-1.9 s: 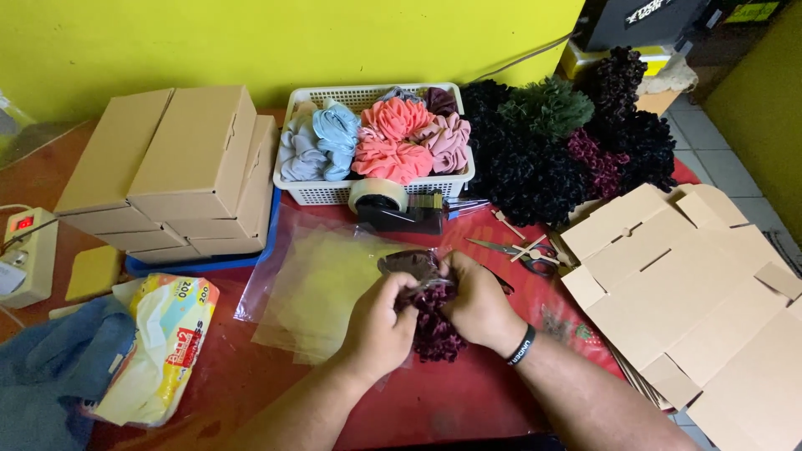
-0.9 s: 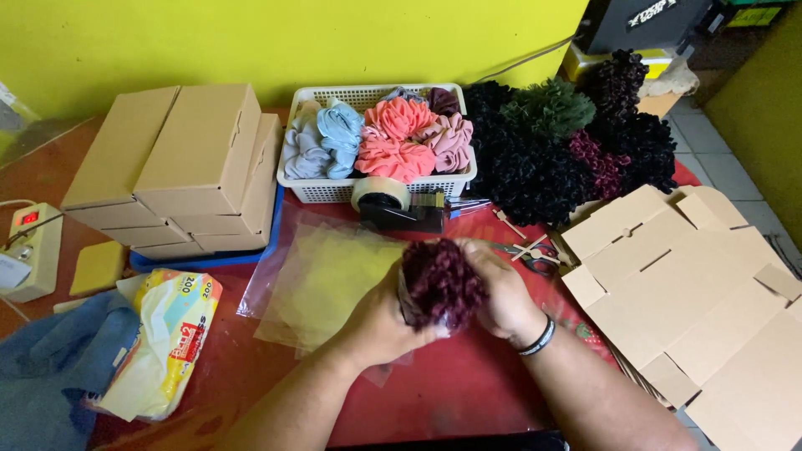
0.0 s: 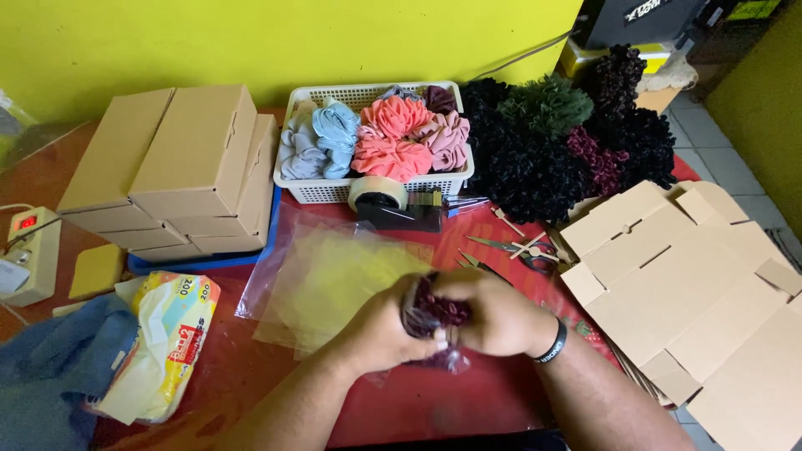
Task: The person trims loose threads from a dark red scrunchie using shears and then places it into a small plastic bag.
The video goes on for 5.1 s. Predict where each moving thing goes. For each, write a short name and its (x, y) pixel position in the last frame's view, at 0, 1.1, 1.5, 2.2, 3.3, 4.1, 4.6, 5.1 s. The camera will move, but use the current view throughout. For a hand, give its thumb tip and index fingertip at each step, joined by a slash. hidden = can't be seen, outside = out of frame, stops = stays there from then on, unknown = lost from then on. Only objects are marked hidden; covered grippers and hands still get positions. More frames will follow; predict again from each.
dark red ruffled scrunchie: (434, 313) (422, 306) (423, 298) (426, 296) (444, 324) (443, 304) (450, 343) (460, 371)
small clear plastic bag: (434, 326) (421, 308) (421, 304) (424, 294) (439, 321) (444, 301) (450, 339) (458, 371)
left hand: (443, 341)/(437, 283) (432, 333)/(422, 251) (429, 330)/(424, 252) (434, 312)/(429, 255) (461, 344)/(453, 281) (422, 306)/(427, 265) (428, 332)/(432, 329) (465, 428)/(429, 313)
right hand: (434, 328)/(437, 320) (455, 307)/(426, 284) (463, 294)/(469, 295) (437, 294)/(445, 294) (472, 319)/(441, 295) (465, 287)/(459, 298) (492, 325)/(483, 322) (480, 433)/(481, 401)

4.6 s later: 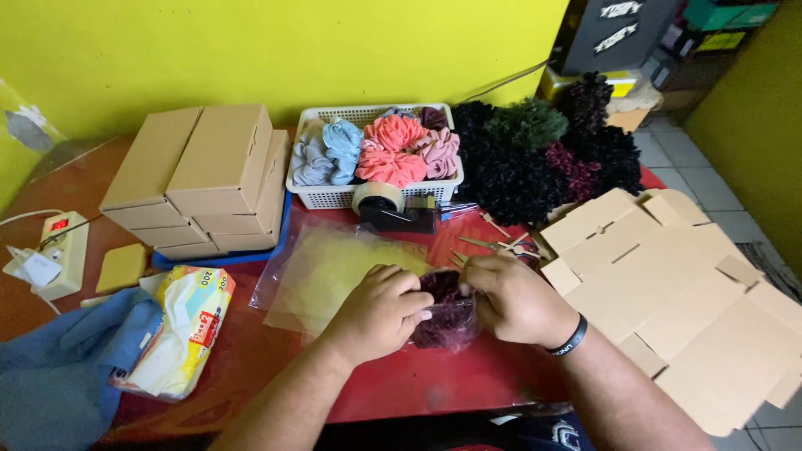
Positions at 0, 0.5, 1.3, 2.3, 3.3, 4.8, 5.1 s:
dark red ruffled scrunchie: (444, 316) (452, 338) (464, 356) (458, 353) (451, 347) (462, 358) (456, 316)
small clear plastic bag: (444, 312) (450, 337) (467, 350) (461, 346) (452, 343) (462, 354) (456, 316)
left hand: (424, 309)/(428, 307) (457, 388)/(425, 289) (467, 376)/(485, 323) (466, 374)/(470, 315) (418, 348)/(407, 339) (409, 336)/(400, 342) (403, 302)/(403, 304)
right hand: (479, 298)/(471, 294) (469, 389)/(470, 363) (459, 407)/(478, 385) (468, 396)/(456, 367) (499, 344)/(474, 314) (504, 345)/(508, 354) (494, 318)/(504, 316)

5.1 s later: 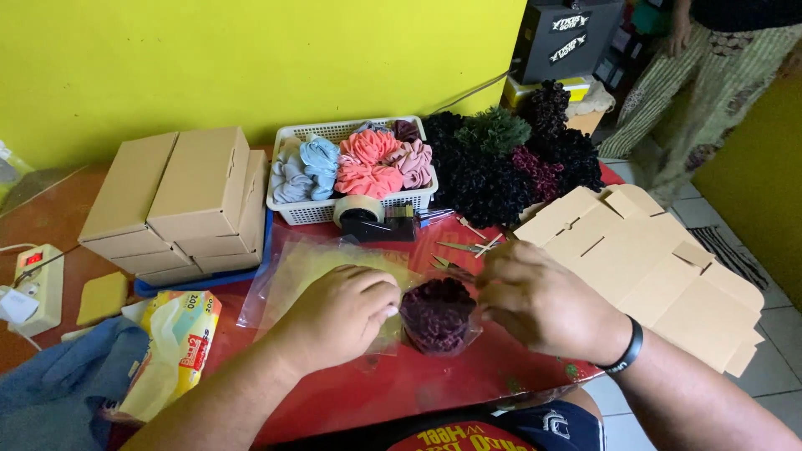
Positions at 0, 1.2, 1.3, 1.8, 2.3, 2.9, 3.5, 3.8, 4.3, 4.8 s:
dark red ruffled scrunchie: (439, 316) (438, 353) (437, 354) (434, 360) (438, 360) (454, 321) (424, 361) (430, 361) (433, 360) (433, 366)
small clear plastic bag: (439, 316) (437, 349) (434, 349) (432, 353) (438, 355) (454, 320) (421, 354) (430, 352) stops
left hand: (389, 307)/(389, 309) (444, 347)/(426, 319) (442, 344)/(430, 330) (428, 337)/(422, 325) (418, 323)/(426, 327) (458, 375)/(426, 319) (413, 373)/(435, 330) (412, 365)/(422, 316) (408, 327)/(415, 325) (405, 326)/(413, 324)
right hand: (473, 314)/(481, 312) (444, 345)/(440, 322) (446, 339)/(440, 332) (444, 329)/(440, 333) (450, 328)/(445, 330) (476, 299)/(470, 303) (462, 331)/(464, 280) (443, 334)/(444, 331) (441, 331)/(441, 325) (450, 324)/(459, 321)

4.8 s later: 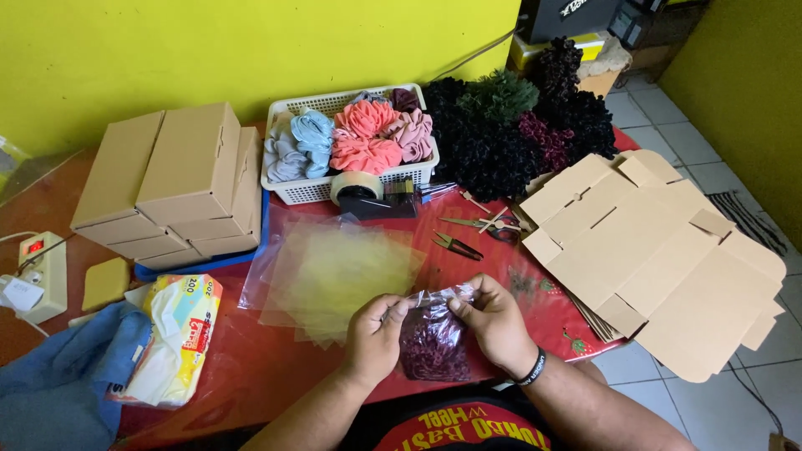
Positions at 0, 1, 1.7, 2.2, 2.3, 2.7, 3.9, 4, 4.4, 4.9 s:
dark red ruffled scrunchie: (434, 345) (434, 342) (432, 333) (424, 331) (432, 336) (440, 338) (453, 353) (452, 352) (446, 355) (441, 363)
small clear plastic bag: (434, 335) (433, 340) (432, 330) (424, 329) (432, 336) (440, 336) (451, 341) (449, 340) (446, 346) (441, 354)
left hand: (404, 305)/(413, 302) (462, 378)/(436, 307) (455, 370)/(433, 303) (443, 353)/(426, 300) (443, 349)/(427, 304) (426, 333)/(419, 307) (422, 326)/(423, 299) (431, 326)/(425, 301) (421, 315)/(421, 312) (412, 317)/(418, 313)
right hand: (451, 301)/(460, 298) (454, 376)/(436, 338) (421, 397)/(442, 362) (434, 399)/(427, 377) (458, 379)/(438, 330) (456, 321)/(456, 318) (459, 293)/(457, 296) (459, 293)/(457, 297) (450, 310)/(447, 308) (458, 312)/(455, 315)

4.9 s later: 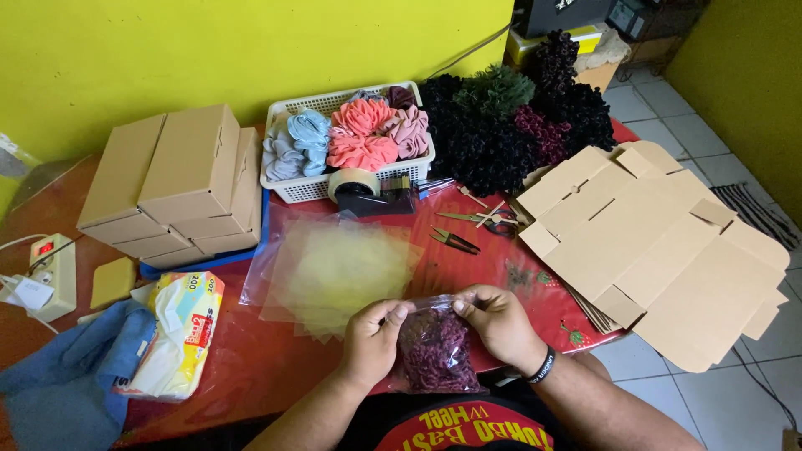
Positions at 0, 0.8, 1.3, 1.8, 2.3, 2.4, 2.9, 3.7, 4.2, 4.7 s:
dark red ruffled scrunchie: (436, 353) (444, 368) (440, 371) (440, 368) (436, 359) (436, 359) (438, 369) (440, 371) (443, 375) (430, 363)
small clear plastic bag: (436, 345) (443, 363) (439, 363) (439, 359) (435, 352) (435, 353) (438, 362) (438, 364) (442, 369) (430, 352)
left hand: (406, 308)/(412, 305) (402, 327)/(404, 335) (413, 332)/(408, 320) (408, 322)/(411, 319) (407, 309)/(415, 309) (410, 310)/(414, 308) (433, 334)/(430, 325) (427, 344)/(428, 315) (423, 347)/(433, 330) (395, 317)/(411, 322)
right hand: (453, 303)/(450, 307) (468, 315)/(471, 327) (461, 329)/(458, 310) (471, 328)/(452, 307) (463, 310)/(462, 314) (463, 314)/(459, 308) (441, 335)/(444, 313) (430, 331)/(432, 328) (420, 324)/(428, 327) (456, 318)/(454, 316)

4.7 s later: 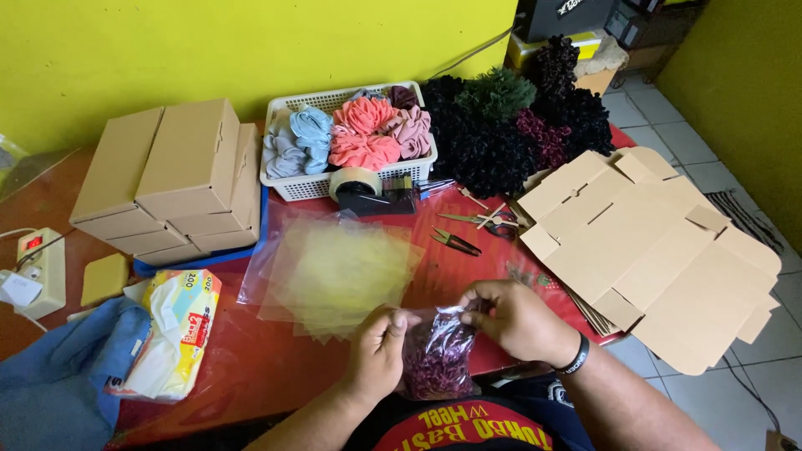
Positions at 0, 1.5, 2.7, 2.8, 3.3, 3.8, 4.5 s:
small clear plastic bag: (436, 352) (438, 337) (441, 347) (440, 348) (439, 359) (438, 366) (442, 370)
left hand: (401, 316)/(416, 322) (416, 309)/(425, 302) (426, 315)/(425, 311) (426, 316)/(426, 311) (417, 326)/(421, 317) (410, 333)/(416, 341) (416, 342)/(423, 319)
right hand: (461, 319)/(459, 316) (449, 309)/(444, 296) (445, 313)/(444, 312) (447, 313)/(446, 312) (457, 314)/(452, 310) (462, 323)/(458, 338) (456, 336)/(445, 329)

